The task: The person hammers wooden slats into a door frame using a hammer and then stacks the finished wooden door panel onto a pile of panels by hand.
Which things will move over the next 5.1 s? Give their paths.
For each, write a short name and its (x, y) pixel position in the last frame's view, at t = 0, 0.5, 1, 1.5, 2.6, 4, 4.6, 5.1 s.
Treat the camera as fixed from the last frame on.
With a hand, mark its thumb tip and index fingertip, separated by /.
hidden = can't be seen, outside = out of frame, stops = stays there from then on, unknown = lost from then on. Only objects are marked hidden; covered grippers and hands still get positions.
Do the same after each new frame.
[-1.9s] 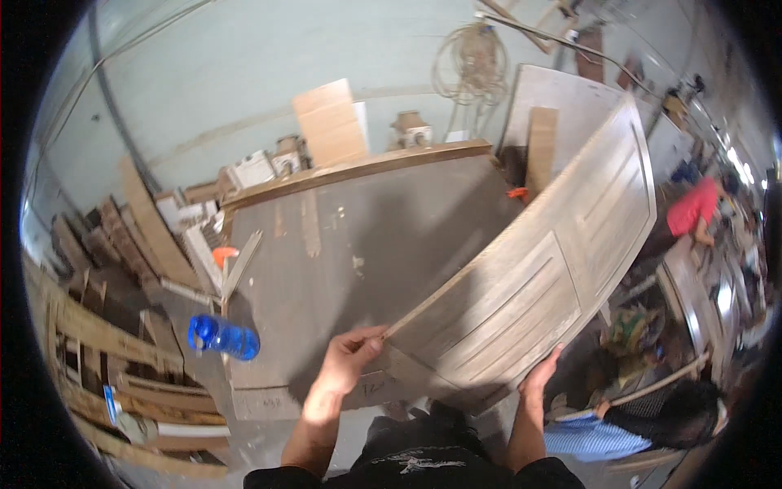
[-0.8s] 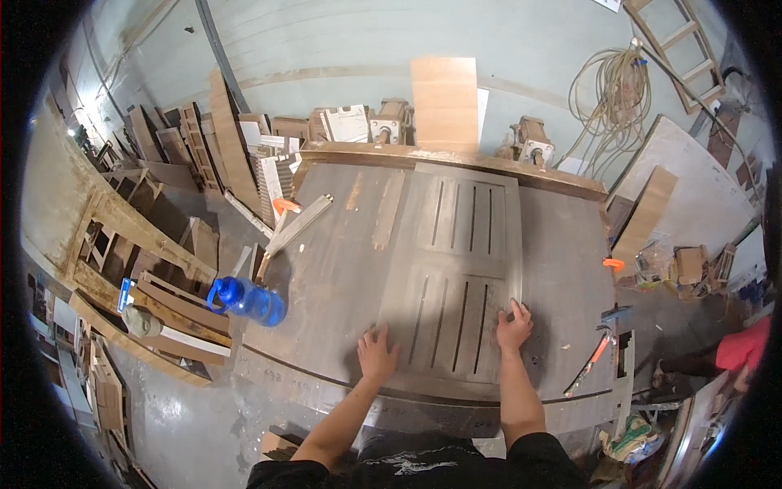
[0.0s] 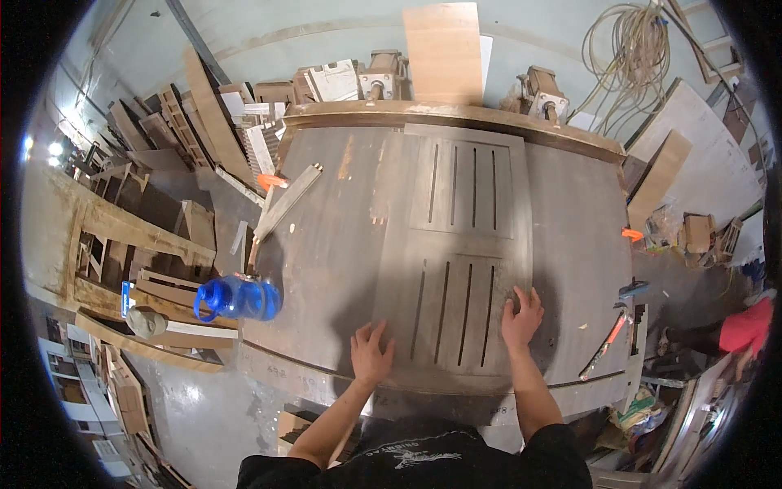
slatted wooden door panel: (459, 244) (457, 245) (456, 246) (455, 243) (457, 244) (497, 324) (536, 304) (530, 314)
claw hammer with orange handle: (612, 335) (612, 335) (612, 335) (612, 335) (612, 335) (612, 335) (635, 317) (622, 310)
left hand: (392, 343)/(383, 323) (407, 218)/(389, 196) (407, 213)/(389, 195) (407, 213)/(389, 194) (406, 214)/(388, 192) (328, 355)/(327, 293) (443, 324)/(434, 292) (507, 300)/(478, 274)
right hand: (511, 301)/(518, 287) (516, 233)/(526, 221) (513, 230)/(522, 219) (513, 228)/(521, 217) (511, 234)/(524, 216) (561, 354)/(573, 344) (622, 342)/(618, 338) (644, 367)/(658, 322)

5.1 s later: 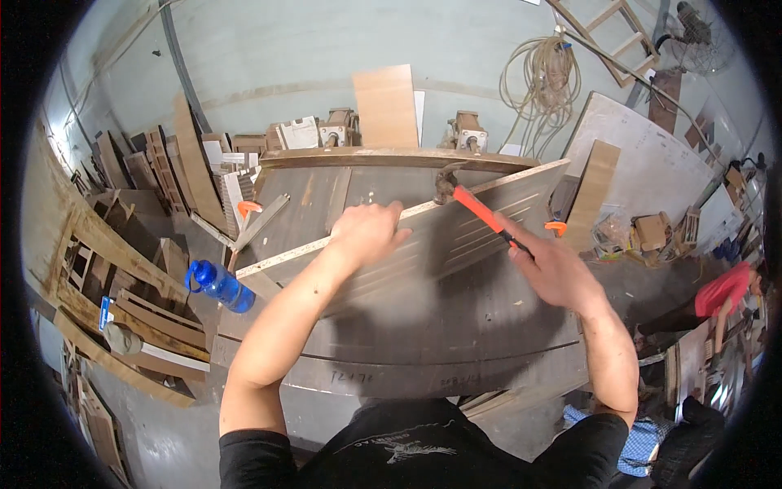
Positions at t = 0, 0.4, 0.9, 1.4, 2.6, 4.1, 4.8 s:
slatted wooden door panel: (428, 244) (425, 242) (427, 238) (431, 236) (438, 261) (328, 275) (154, 457)
claw hammer with orange handle: (479, 210) (479, 210) (475, 201) (476, 200) (532, 326) stops
left hand: (406, 232)/(386, 219) (406, 229)/(386, 216) (406, 230)/(385, 219) (401, 230)/(381, 217) (325, 318)/(323, 312) (272, 370)/(280, 370) outside
right hand: (520, 249)/(509, 208) (517, 239)/(510, 198) (520, 237)/(506, 202) (506, 249)/(498, 210) (473, 329)/(470, 324) (428, 315)/(423, 313) (166, 369)/(168, 361)

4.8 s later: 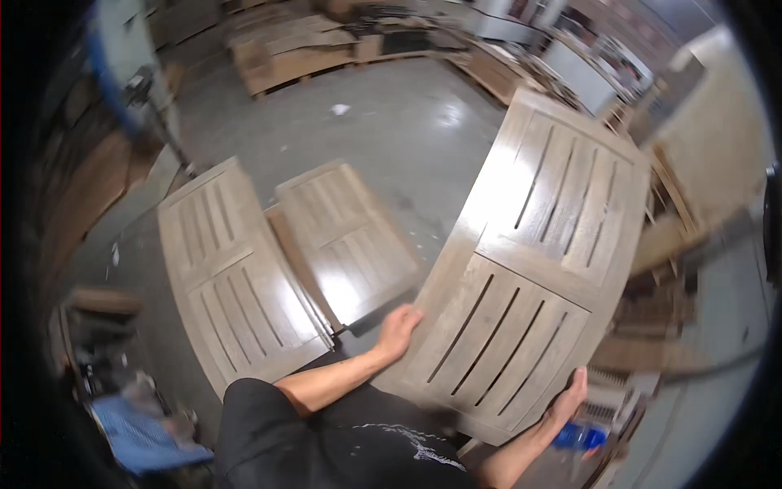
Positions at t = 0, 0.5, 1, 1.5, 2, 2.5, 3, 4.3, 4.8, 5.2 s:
slatted wooden door panel: (533, 269) (363, 234) (333, 221) (328, 227) (329, 241) (329, 241) hidden hidden hidden hidden
slatted wooden door panel: hidden hidden hidden hidden hidden outside outside (259, 466) outside hidden
left hand: (416, 316)/(418, 319) (329, 296)/(332, 303) (317, 276)/(319, 289) (351, 299)/(348, 303) (390, 372)/(390, 375) (343, 474)/(338, 476) outside outside outside outside
right hand: (578, 372)/(577, 364) (436, 238)/(434, 241) (393, 224)/(397, 228) (400, 257)/(404, 261) (391, 299)/(396, 298) (333, 362)/(338, 357) (279, 472)/(279, 468) (295, 431)/(302, 434) outside unknown

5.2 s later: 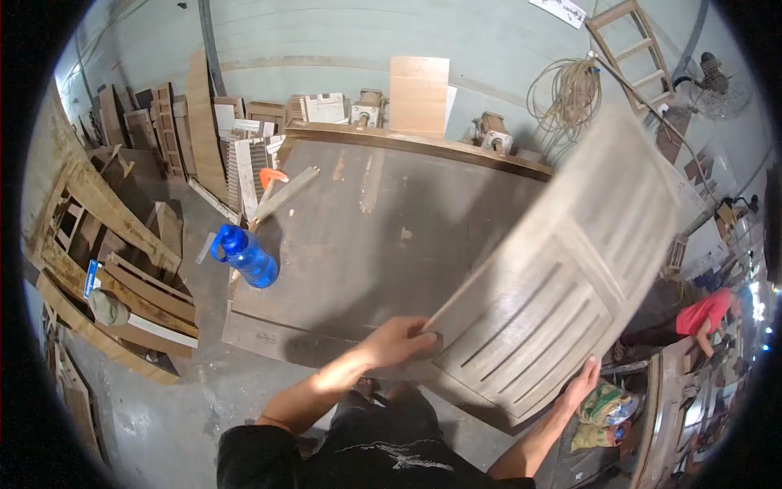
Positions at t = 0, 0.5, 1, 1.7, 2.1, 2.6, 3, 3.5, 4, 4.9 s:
slatted wooden door panel: (574, 263) (440, 255) (426, 244) (421, 251) (417, 257) (416, 257) (416, 256) (417, 254) (419, 255) (430, 247)
left hand: (435, 339)/(435, 330) (374, 323)/(363, 306) (384, 301)/(377, 281) (378, 295)/(370, 275) (389, 215)/(376, 198) (387, 215)/(372, 201) (388, 213)/(373, 199) (388, 212)/(373, 199) (387, 213)/(373, 199) (365, 320)/(357, 303)
right hand: (593, 357)/(594, 352) (495, 295)/(501, 287) (475, 276)/(484, 266) (479, 275)/(487, 262) (469, 231)/(481, 220) (471, 229)/(479, 219) (469, 228)/(478, 219) (471, 226)/(480, 218) (474, 221)/(480, 216) (479, 331)/(495, 320)

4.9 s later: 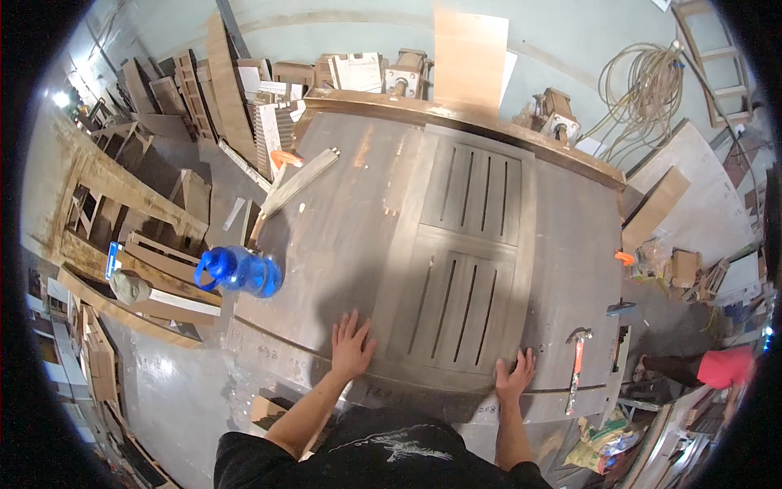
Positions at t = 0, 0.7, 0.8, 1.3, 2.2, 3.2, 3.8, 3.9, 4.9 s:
slatted wooden door panel: (467, 247) (477, 332) (448, 364) (303, 379) (281, 428) outside outside outside outside
left hand: (375, 339)/(370, 318) (419, 401)/(415, 374) (413, 412)/(421, 381) (205, 386)/(248, 345) outside/(245, 479) outside outside outside outside
right hand: (501, 361)/(522, 350) (555, 480)/(575, 418) outside/(523, 443) (423, 347)/(432, 330) (406, 309)/(381, 308) (206, 451)/(210, 447) (238, 459)/(238, 452) (244, 453)/(245, 448) (333, 466)/(341, 466)

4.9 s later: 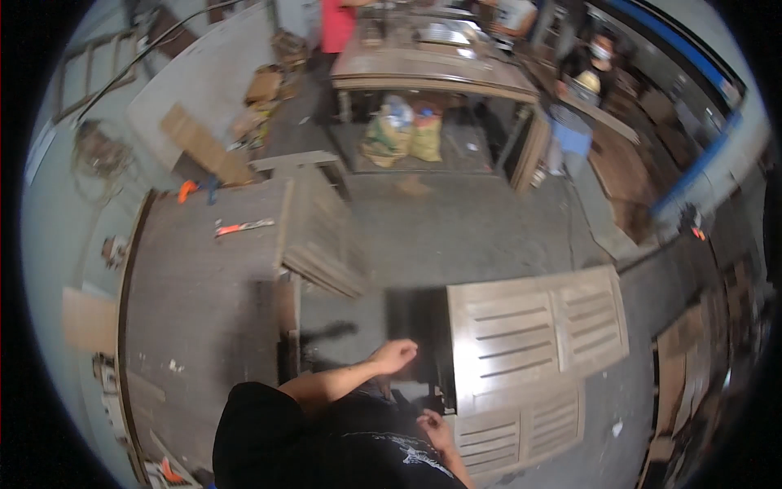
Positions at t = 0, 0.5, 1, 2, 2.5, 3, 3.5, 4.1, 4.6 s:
slatted wooden door panel: (320, 238) (320, 238) (307, 219) (318, 231) (319, 210) (172, 238) (185, 343) (175, 344) (178, 345)
left hand: (410, 352)/(411, 347) (267, 305)/(253, 293) (280, 289)/(258, 275) (338, 228)/(330, 229) (252, 233)/(249, 223) (224, 404)/(218, 397) (224, 412)/(222, 415) (215, 390)/(204, 400) (222, 398)/(209, 402)
right hand: (421, 420)/(423, 411) (366, 291)/(365, 287) (311, 219)/(316, 221) (358, 312)/(351, 301) (334, 270)/(317, 276) (251, 211)/(253, 202) (211, 288)/(208, 279) (198, 303)/(190, 286) (198, 306)/(192, 299)

